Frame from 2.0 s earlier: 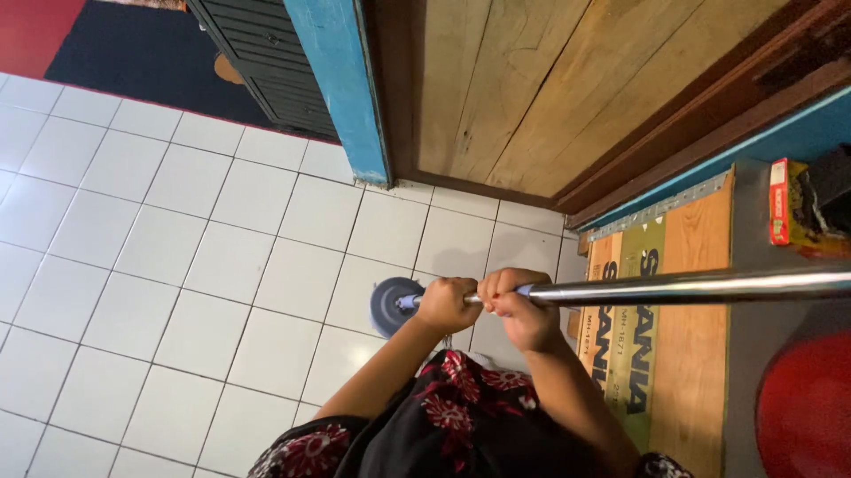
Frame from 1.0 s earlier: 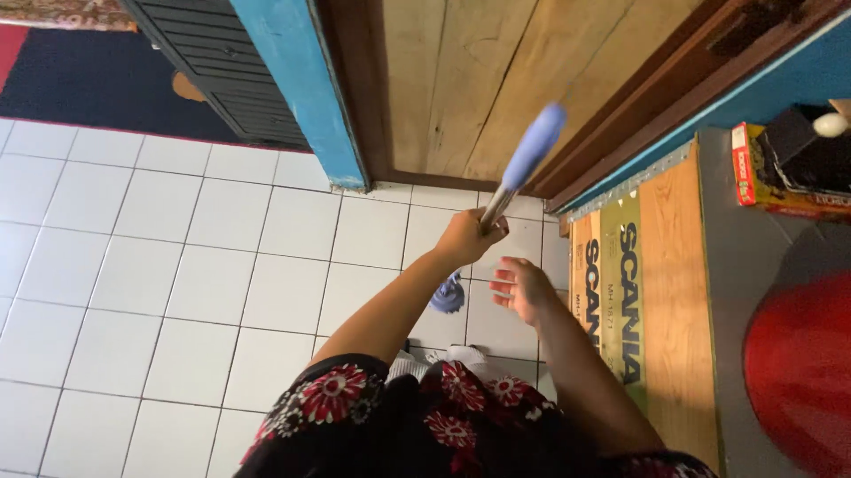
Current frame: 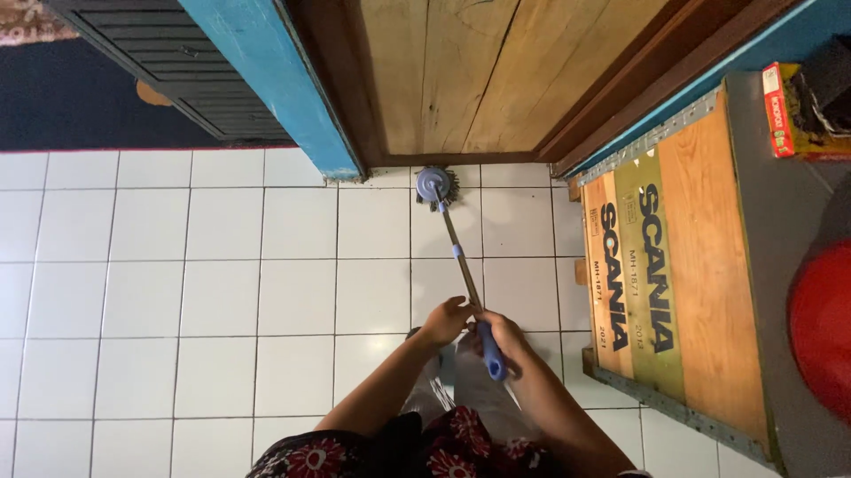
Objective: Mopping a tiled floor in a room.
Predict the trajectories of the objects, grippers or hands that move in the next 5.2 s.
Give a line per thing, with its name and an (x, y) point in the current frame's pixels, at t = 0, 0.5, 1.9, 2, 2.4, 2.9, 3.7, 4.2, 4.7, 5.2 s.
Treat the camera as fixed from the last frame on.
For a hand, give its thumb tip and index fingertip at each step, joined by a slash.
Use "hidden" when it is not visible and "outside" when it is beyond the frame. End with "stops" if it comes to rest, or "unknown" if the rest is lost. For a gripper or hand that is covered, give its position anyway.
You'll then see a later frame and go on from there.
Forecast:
round spin mop with metal and lavender handle: (457, 250) (466, 266) (570, 271) (568, 281) (567, 304) (511, 276) (534, 309) (567, 365) (416, 405) (329, 362)
left hand: (474, 311)/(477, 308) (486, 327)/(482, 319) (569, 331)/(554, 311) (570, 345)/(556, 318) (572, 379)/(553, 350) (511, 348)/(500, 328) (556, 382)/(549, 375) (582, 433)/(575, 423) (468, 465)/(449, 443) (394, 383)/(397, 378)
right hand: (478, 313)/(470, 328) (482, 343)/(479, 353) (573, 340)/(567, 350) (578, 359)/(567, 368) (580, 389)/(568, 401) (518, 352)/(504, 373) (562, 389)/(561, 410) (580, 442)/(577, 459) (474, 473)/outside (399, 401)/(400, 414)

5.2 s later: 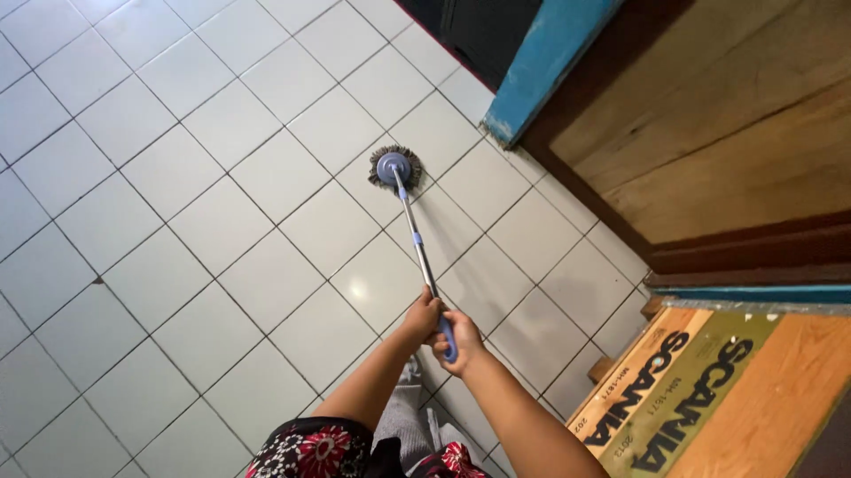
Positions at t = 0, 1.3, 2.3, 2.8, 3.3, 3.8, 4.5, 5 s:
round spin mop with metal and lavender handle: (416, 238) (435, 101) (419, 136) (372, 100) (384, 167) (276, 143) (356, 194) (270, 203)
left hand: (439, 297)/(440, 297) (465, 151)/(460, 145) (472, 185)/(462, 180) (431, 153)/(415, 150) (474, 190)/(440, 198) (341, 170)/(326, 174) (439, 185)/(419, 207) (344, 208)/(328, 217)
right hand: (443, 309)/(438, 317) (465, 151)/(462, 152) (473, 182)/(462, 183) (420, 138)/(411, 143) (467, 183)/(459, 188) (332, 162)/(330, 169) (439, 183)/(427, 188) (332, 207)/(326, 216)

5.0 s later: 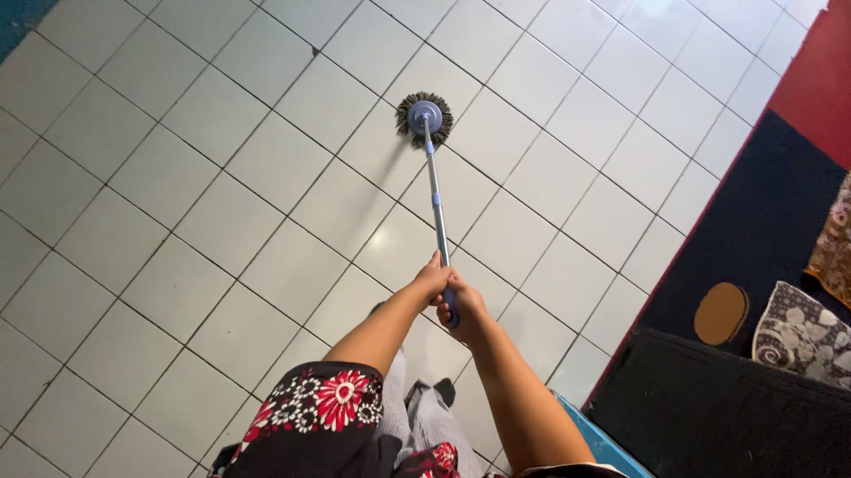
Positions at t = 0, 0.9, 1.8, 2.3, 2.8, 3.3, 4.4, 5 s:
round spin mop with metal and lavender handle: (436, 199) (392, 240) (342, 242) (265, 197) (249, 236) (213, 173) (141, 180) (145, 157)
left hand: (451, 272)/(437, 249) (432, 315)/(416, 290) (403, 299)/(385, 289) (312, 247)/(309, 234) (334, 311)/(321, 286) (286, 238)/(279, 224) (230, 228)/(234, 219) (228, 238)/(204, 216)
right hand: (450, 275)/(438, 269) (429, 315)/(422, 306) (402, 305)/(395, 310) (308, 248)/(304, 259) (300, 294)/(297, 308) (254, 231)/(258, 223) (188, 227)/(180, 238) (182, 223)/(172, 234)

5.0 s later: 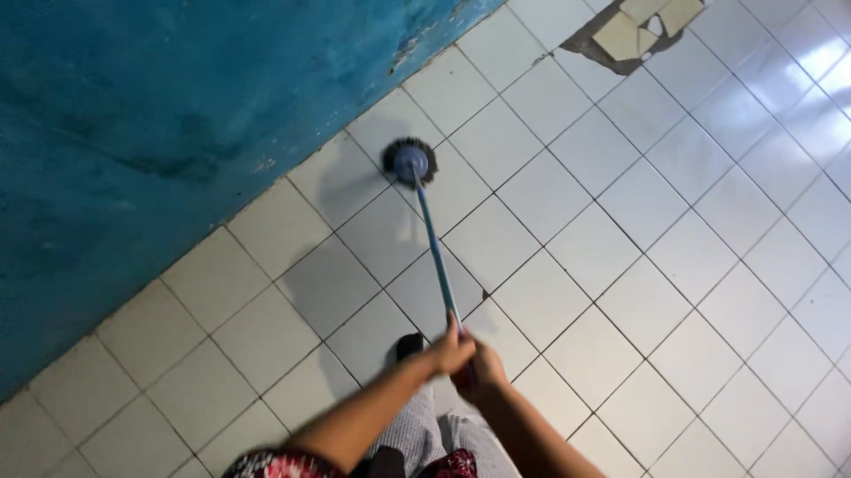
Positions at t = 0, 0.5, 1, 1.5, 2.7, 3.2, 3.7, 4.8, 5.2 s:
round spin mop with metal and lavender handle: (435, 247) (438, 227) (449, 234) (511, 350) (541, 281) (588, 388) (627, 315) (672, 351) (683, 352)
left hand: (475, 344)/(443, 308) (455, 319)/(435, 288) (458, 316)/(442, 288) (516, 475)/(491, 420) (523, 377)/(505, 338) outside/(543, 446) (592, 385)/(584, 351) (617, 401)/(610, 372) (634, 420)/(629, 395)
right hand: (465, 328)/(455, 336) (451, 302)/(439, 310) (460, 308)/(452, 319) (522, 464)/outside (531, 370)/(526, 381) outside (593, 376)/(589, 379) (621, 393)/(617, 390) (643, 406)/(637, 401)

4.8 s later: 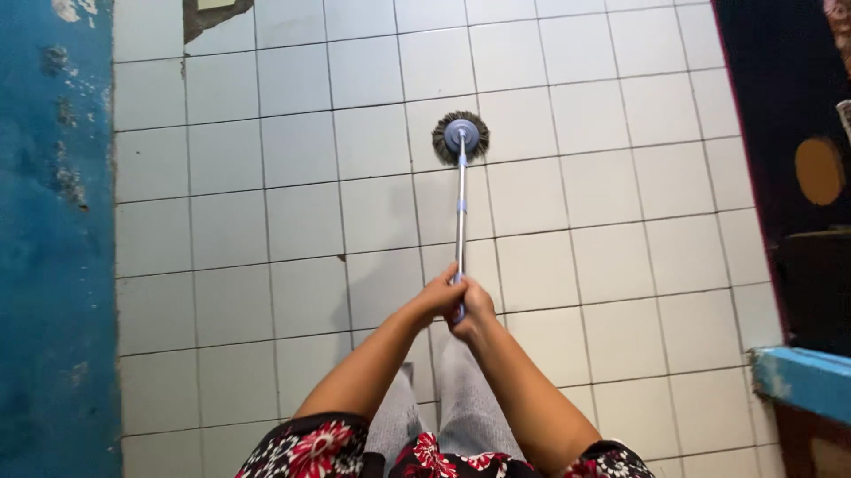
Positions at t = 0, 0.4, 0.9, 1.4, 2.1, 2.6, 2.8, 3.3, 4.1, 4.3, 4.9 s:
round spin mop with metal and lavender handle: (461, 206) (470, 196) (525, 249) (545, 234) (570, 150) (523, 194) (499, 151) (491, 226) (426, 182) (436, 201) (383, 215)
left hand: (464, 285)/(454, 262) (492, 279)/(485, 259) (532, 341)/(519, 310) (546, 322)/(536, 295) (577, 227)/(570, 220) (554, 290)/(536, 272) (524, 226)/(507, 216) (552, 317)/(529, 301) (481, 242)/(466, 234) (503, 264)/(480, 256) (458, 261)/(437, 255)
right hand: (463, 275)/(453, 279) (484, 265)/(473, 269) (523, 326)/(518, 334) (540, 305)/(532, 311) (573, 216)/(559, 220) (552, 270)/(539, 273) (523, 212)/(513, 220) (546, 297)/(535, 304) (468, 229)/(470, 249) (488, 253)/(490, 269) (437, 255)/(428, 263)

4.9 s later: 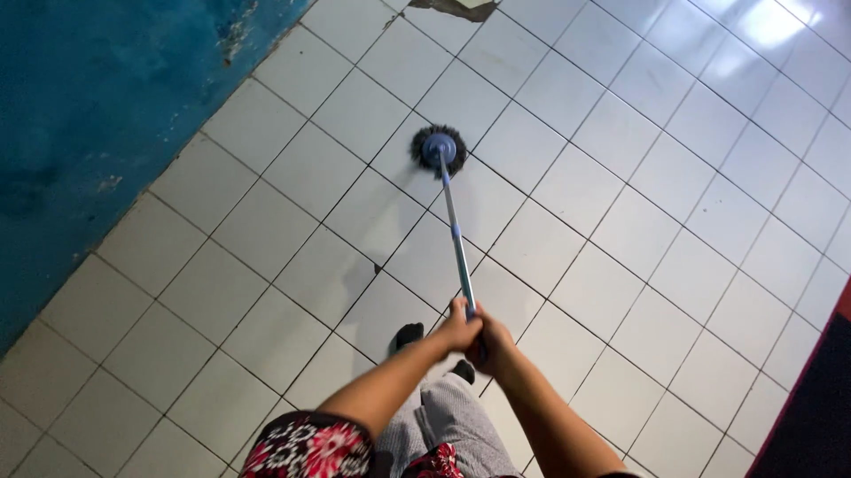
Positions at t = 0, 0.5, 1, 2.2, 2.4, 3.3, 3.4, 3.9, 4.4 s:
round spin mop with metal and lavender handle: (456, 232) (434, 268) (420, 293) (394, 164) (416, 193) (425, 191) (439, 214) (423, 142) (480, 240)
left hand: (481, 320)/(465, 298) (465, 344)/(447, 324) (471, 362)/(453, 345) (444, 246)/(429, 232) (457, 287)/(441, 270) (466, 294)/(450, 275) (473, 315)/(455, 295) (444, 207)/(432, 193) (505, 340)/(488, 309)
right hand: (475, 305)/(462, 304) (460, 338)/(450, 351) (461, 360)/(449, 372) (437, 231)/(427, 241) (455, 274)/(445, 266) (460, 283)/(447, 275) (473, 308)/(465, 301) (440, 199)/(430, 204) (505, 324)/(496, 326)

